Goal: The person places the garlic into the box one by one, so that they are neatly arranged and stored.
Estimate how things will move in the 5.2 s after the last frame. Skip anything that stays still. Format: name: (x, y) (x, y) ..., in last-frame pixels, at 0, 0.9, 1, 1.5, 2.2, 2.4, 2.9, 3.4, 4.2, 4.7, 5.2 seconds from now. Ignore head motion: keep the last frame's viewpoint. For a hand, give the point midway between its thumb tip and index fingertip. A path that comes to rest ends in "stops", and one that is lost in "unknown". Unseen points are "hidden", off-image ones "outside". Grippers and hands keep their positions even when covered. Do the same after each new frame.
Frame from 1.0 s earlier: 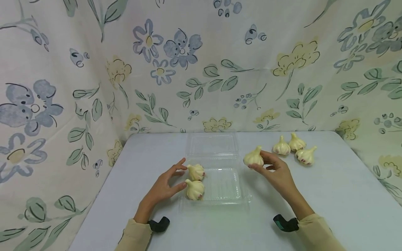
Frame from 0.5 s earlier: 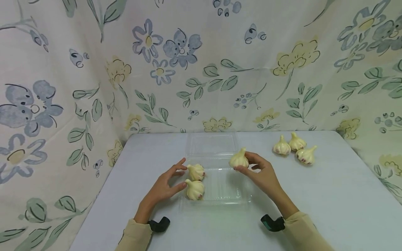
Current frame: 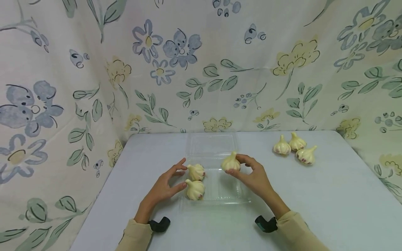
white garlic bulb: (231, 164) (220, 170) (219, 170) (217, 171) stops
right hand: (231, 165) (218, 171) (217, 171) (214, 173) (213, 174) (212, 173) (212, 171) (212, 172) (213, 171) (217, 169) (224, 168)

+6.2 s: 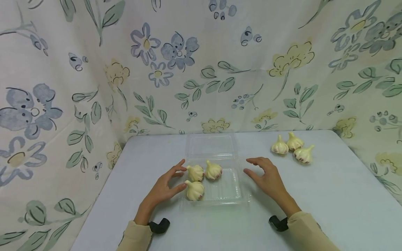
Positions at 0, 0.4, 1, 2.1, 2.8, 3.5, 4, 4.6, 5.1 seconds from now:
right hand: (246, 167) (259, 166) (275, 165) (298, 160) (311, 157) (309, 154) stops

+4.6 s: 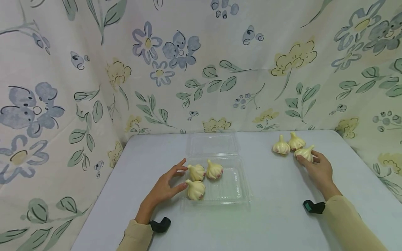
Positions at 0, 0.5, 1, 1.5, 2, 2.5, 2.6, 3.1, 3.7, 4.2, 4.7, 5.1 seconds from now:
white garlic bulb: (305, 154) (305, 155) (303, 155) (295, 156) (291, 156) (282, 153) (280, 153) (272, 154) (261, 156) (251, 161) (242, 167) (235, 172)
right hand: (308, 154) (310, 155) (306, 155) (299, 156) (293, 156) (284, 154) (282, 154) (274, 156) (264, 157) (253, 162) (243, 168) (235, 173)

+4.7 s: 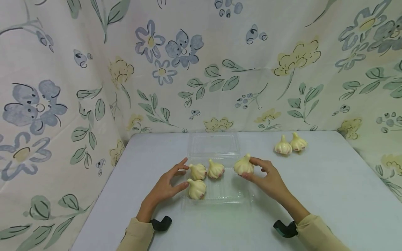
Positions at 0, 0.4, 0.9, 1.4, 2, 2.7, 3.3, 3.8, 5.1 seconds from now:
white garlic bulb: (244, 167) (237, 172) (228, 177) (222, 182) (219, 186) stops
right hand: (244, 168) (237, 173) (228, 179) (222, 183) (217, 187) (216, 189) (217, 188) (218, 187) (239, 175)

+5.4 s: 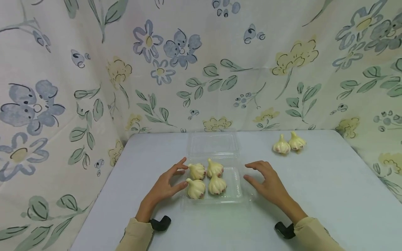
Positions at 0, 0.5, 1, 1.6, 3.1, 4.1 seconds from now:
right hand: (246, 174) (261, 164) (273, 160) (283, 152) (282, 146) (280, 146)

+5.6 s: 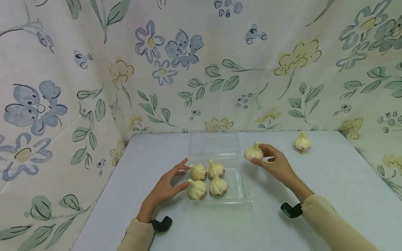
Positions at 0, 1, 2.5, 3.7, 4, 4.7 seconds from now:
white garlic bulb: (254, 153) (238, 163) (233, 172) stops
right hand: (255, 152) (238, 163) (231, 174) (231, 173) (231, 173) (234, 169)

